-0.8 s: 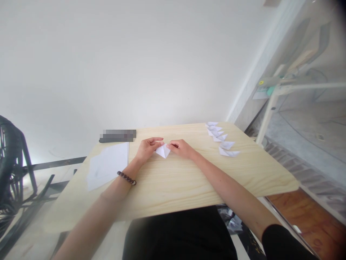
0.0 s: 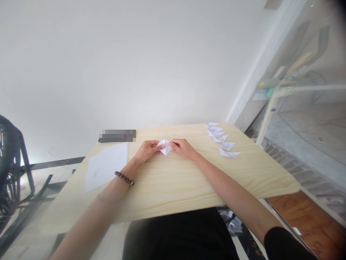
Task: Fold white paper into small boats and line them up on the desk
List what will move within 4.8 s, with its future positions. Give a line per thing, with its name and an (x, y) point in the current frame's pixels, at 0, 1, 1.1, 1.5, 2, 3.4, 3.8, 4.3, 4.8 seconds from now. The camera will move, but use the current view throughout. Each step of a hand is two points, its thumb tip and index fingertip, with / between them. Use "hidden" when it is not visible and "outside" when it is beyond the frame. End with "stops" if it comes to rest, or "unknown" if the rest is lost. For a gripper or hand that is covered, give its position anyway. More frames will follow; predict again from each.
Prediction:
left hand: (165, 146)/(166, 146) (165, 146)/(168, 147) (166, 146)/(168, 149) (165, 147)/(165, 153) (165, 148)/(165, 142) (165, 153)/(162, 150) (166, 153)/(167, 151) stops
right hand: (170, 144)/(174, 150) (170, 146)/(174, 152) (169, 147)/(174, 152) (168, 149)/(174, 154) (170, 146)/(174, 151) (172, 148)/(167, 146) (172, 148)/(168, 148) (172, 148)/(166, 145) (172, 148)/(165, 145)

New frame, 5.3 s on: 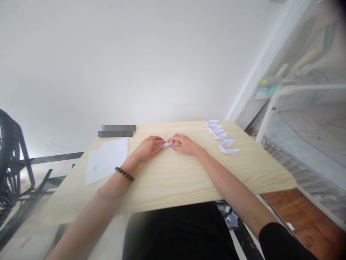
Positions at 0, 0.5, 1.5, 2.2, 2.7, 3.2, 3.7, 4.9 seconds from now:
right hand: (173, 147)/(168, 142) (172, 143)/(169, 142) (172, 140)/(171, 139) (170, 144)/(169, 143) (170, 141)/(170, 142) (170, 139)/(169, 140) (170, 137)/(169, 137) (169, 143)/(164, 142)

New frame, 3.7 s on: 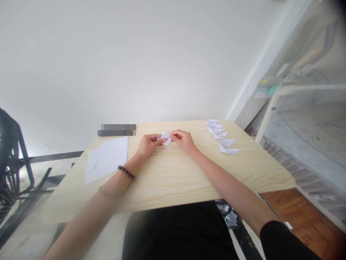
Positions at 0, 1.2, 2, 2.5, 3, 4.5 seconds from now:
right hand: (171, 137)/(169, 137) (169, 143)/(164, 141) (168, 145)/(164, 142) (169, 143)/(165, 140) (170, 139)/(169, 140) (169, 138)/(169, 139)

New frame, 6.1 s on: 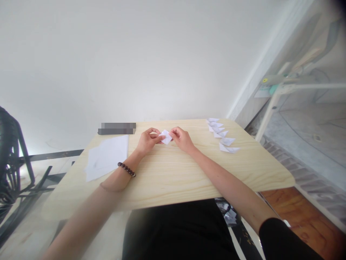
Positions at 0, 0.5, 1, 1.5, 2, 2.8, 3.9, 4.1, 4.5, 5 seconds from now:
left hand: (165, 137)/(161, 135) (166, 140)/(163, 136) (166, 139)/(164, 136) (166, 139)/(165, 136) (164, 137)/(164, 139) stops
right hand: (171, 134)/(171, 135) (168, 137)/(169, 138) (168, 136)/(169, 138) (168, 136)/(169, 135) (169, 138)/(171, 145) (170, 136)/(172, 143) (168, 140)/(172, 147) (168, 139)/(172, 146) (168, 142)/(171, 149) (170, 137)/(174, 143)

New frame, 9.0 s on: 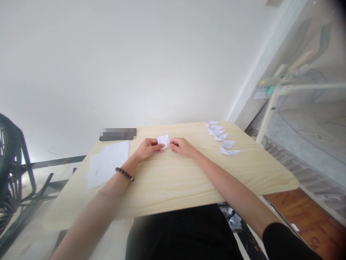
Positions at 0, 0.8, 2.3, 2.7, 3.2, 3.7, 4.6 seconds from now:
right hand: (170, 146)/(172, 150) (171, 143)/(172, 142) (172, 140)/(170, 139) (171, 141)/(169, 142) (171, 142)/(170, 143) stops

